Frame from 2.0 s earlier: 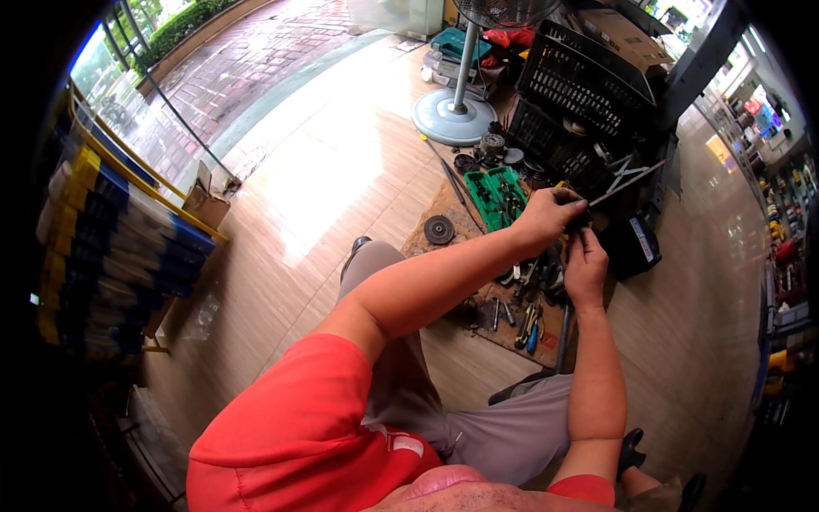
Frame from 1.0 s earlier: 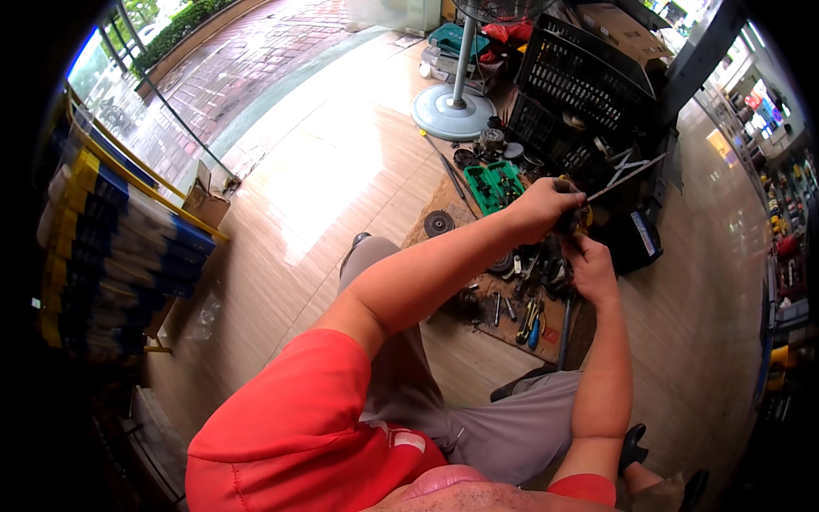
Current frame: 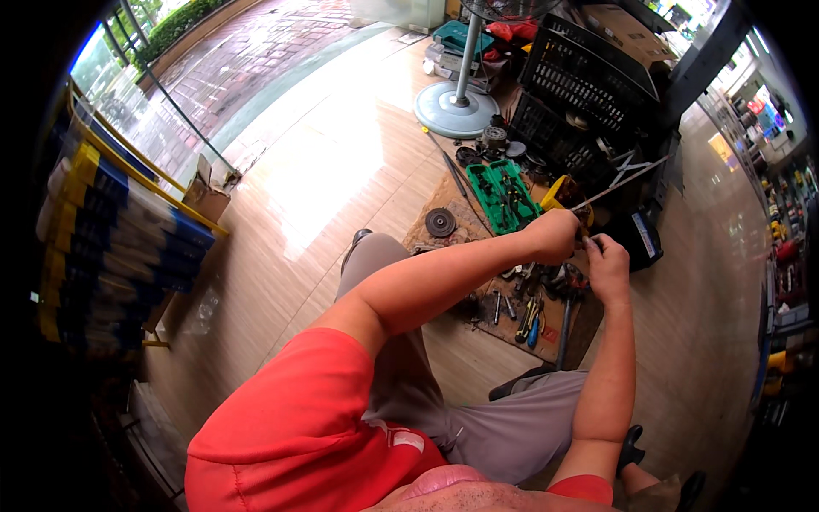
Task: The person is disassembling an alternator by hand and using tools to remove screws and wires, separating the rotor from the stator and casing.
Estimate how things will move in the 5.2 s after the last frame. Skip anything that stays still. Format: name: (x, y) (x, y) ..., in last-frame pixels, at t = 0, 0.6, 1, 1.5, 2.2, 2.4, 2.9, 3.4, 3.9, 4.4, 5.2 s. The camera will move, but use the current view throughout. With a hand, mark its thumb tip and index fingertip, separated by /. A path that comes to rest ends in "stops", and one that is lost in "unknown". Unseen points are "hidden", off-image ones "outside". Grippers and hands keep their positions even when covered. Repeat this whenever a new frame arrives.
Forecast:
thin copper wire: (582, 234) (580, 228) (578, 226) (572, 224) (573, 227) (573, 227) (578, 234) (580, 227) (567, 209) (575, 244) (568, 233)
left hand: (577, 247)/(571, 240) (574, 230)/(569, 228) (581, 215)/(580, 218) (575, 211)/(579, 217) (577, 214)/(577, 215) (575, 214)/(575, 214) (585, 222)/(590, 228) (585, 210)/(588, 212) (570, 174)/(574, 179) (577, 225)/(581, 235) (565, 218)/(567, 221)
right hand: (588, 240)/(591, 244) (586, 236)/(586, 237) (577, 234)/(576, 231) (575, 233)/(576, 231) (572, 238)/(576, 241) (569, 236)/(572, 240) (576, 242)/(580, 241) (580, 237)/(583, 240) (571, 235)/(570, 231) (577, 255)/(581, 245) (574, 244)/(576, 243)

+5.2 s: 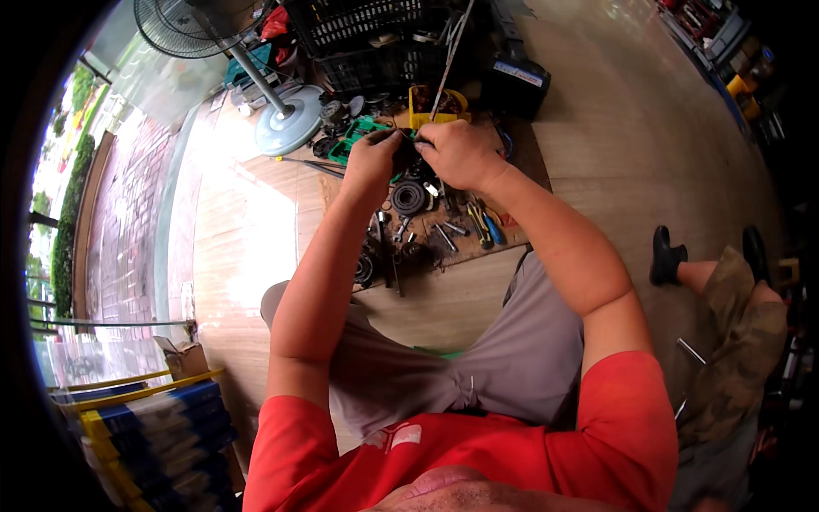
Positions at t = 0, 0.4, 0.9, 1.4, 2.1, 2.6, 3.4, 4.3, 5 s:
thin copper wire: (409, 141) (397, 138) (398, 134) (402, 135) (429, 145) (418, 133) (415, 124) (362, 138) (397, 146)
left hand: (397, 132)/(405, 131) (383, 122)/(390, 116) (373, 111)/(379, 107) (384, 112)/(394, 112) (433, 155)/(430, 149) (414, 130)/(415, 132) (403, 118)/(394, 114) (328, 106)/(338, 101) (355, 113)/(393, 132)
right hand: (417, 146)/(421, 143) (407, 146)/(409, 142) (408, 149)/(406, 145) (419, 152)/(417, 146) (434, 144)/(436, 140) (424, 136)/(428, 133) (424, 126)/(427, 122) (394, 163)/(401, 162) (420, 155)/(422, 149)

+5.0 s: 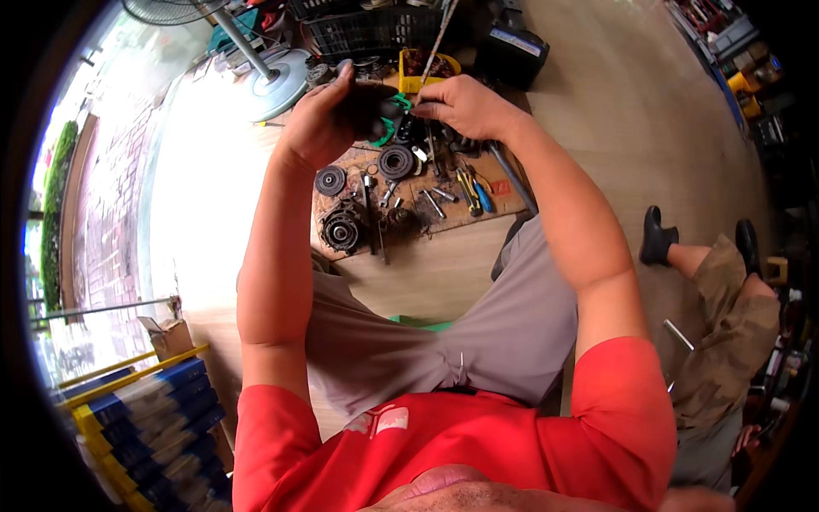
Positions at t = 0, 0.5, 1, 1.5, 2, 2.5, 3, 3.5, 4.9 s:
thin copper wire: (390, 104) (400, 105) (382, 99) hidden hidden hidden (378, 146) (398, 136) (387, 114)
left hand: (346, 68)/(387, 88) (385, 85)/(409, 116) (372, 80)/(379, 74) (262, 53)/(274, 45) unknown
right hand: (415, 114)/(417, 109) (418, 103)/(427, 97) (382, 117)/(386, 116) (431, 101)/(418, 97) (487, 117)/(487, 121) (463, 164)/(459, 154) (393, 170)/(387, 173) (416, 141)/(414, 135) (398, 131)/(397, 128)

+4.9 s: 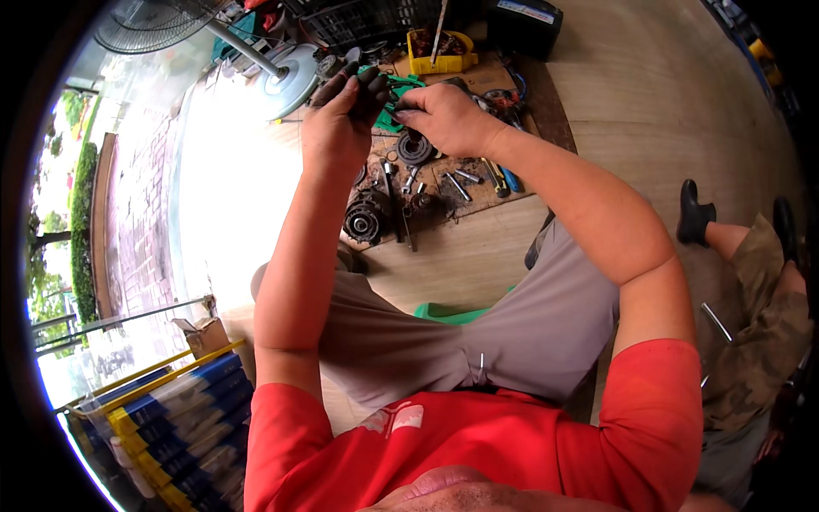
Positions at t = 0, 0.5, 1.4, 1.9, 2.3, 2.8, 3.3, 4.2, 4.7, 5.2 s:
thin copper wire: (383, 102) (390, 107) (404, 98) (385, 105) (346, 116) (329, 126) (346, 107) (336, 123) (353, 103) (383, 81)
left hand: (349, 82)/(355, 66) (356, 90)/(375, 75) (397, 102)/(404, 97) (355, 82)/(361, 71) (300, 82)/(313, 68) (191, 133)/(198, 119) (172, 163)/(174, 150) (170, 191)/(170, 188) (191, 146)/(199, 138) (345, 55)/(361, 49)
right hand: (396, 119)/(396, 116) (410, 120)/(409, 112) (412, 99)/(418, 92) (398, 119)/(397, 114) (394, 128)/(397, 123) (468, 117)/(472, 112) (554, 86)/(556, 85) (584, 100)/(594, 106) (557, 101)/(565, 103) (390, 101)/(387, 82)

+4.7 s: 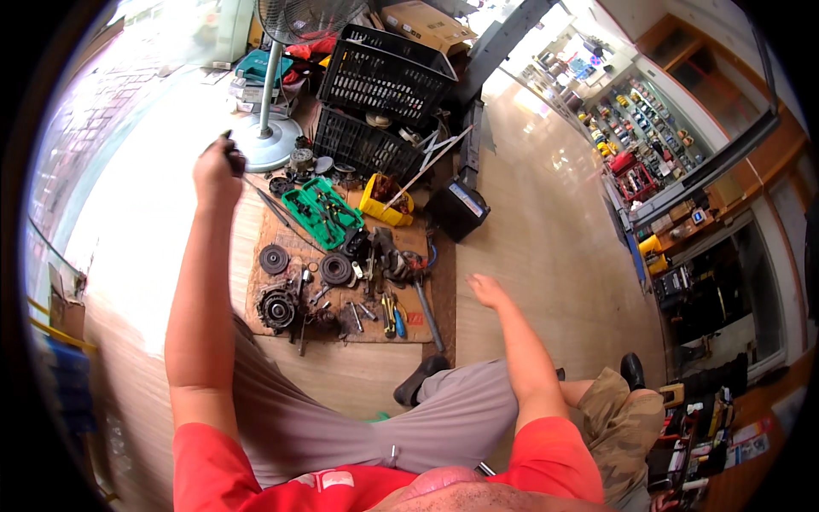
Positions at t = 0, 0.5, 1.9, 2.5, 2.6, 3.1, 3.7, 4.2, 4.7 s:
thin copper wire: (346, 215) (391, 218) (401, 217) (413, 222) (413, 221) (395, 207) (386, 210) (399, 228) (393, 229)
left hand: (220, 138)/(230, 138) (389, 188)/(393, 188) (402, 199)/(406, 197) (412, 214)/(417, 216) (411, 212)/(415, 214) (385, 186)/(393, 185) (370, 174)/(383, 173) (396, 215)/(402, 220) (388, 233)/(386, 236)
right hand: (466, 277)/(469, 280) (387, 234)/(386, 218) (394, 227)/(393, 214) (398, 230)/(398, 218) (397, 230)/(396, 218) (402, 221)/(404, 214) (395, 232)/(394, 228) (406, 236)/(406, 229) (404, 227)/(411, 225)

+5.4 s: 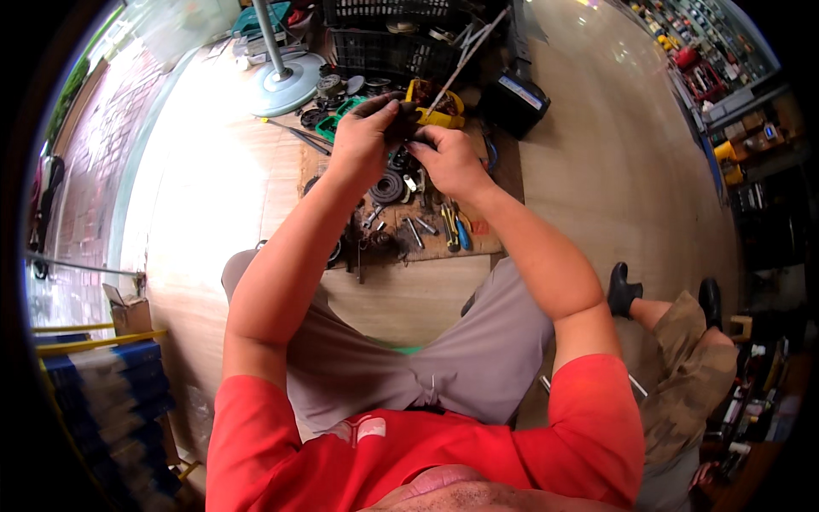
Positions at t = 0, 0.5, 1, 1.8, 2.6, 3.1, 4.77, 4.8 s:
thin copper wire: (406, 131) (431, 125) (431, 126) (440, 144) (418, 123) (404, 123) (436, 129) (436, 129)
left hand: (396, 102)/(399, 95) (422, 106)/(429, 101) (425, 106)/(432, 103) (438, 158)/(437, 151) (410, 118)/(415, 113) (385, 88)/(394, 85) (432, 120)/(445, 120) (431, 120)/(444, 119)
right hand: (415, 147)/(414, 141) (422, 145)/(417, 134) (424, 145)/(421, 138) (446, 151)/(443, 147) (433, 132)/(436, 125) (415, 145)/(418, 138) (424, 143)/(423, 123) (425, 144)/(423, 123)

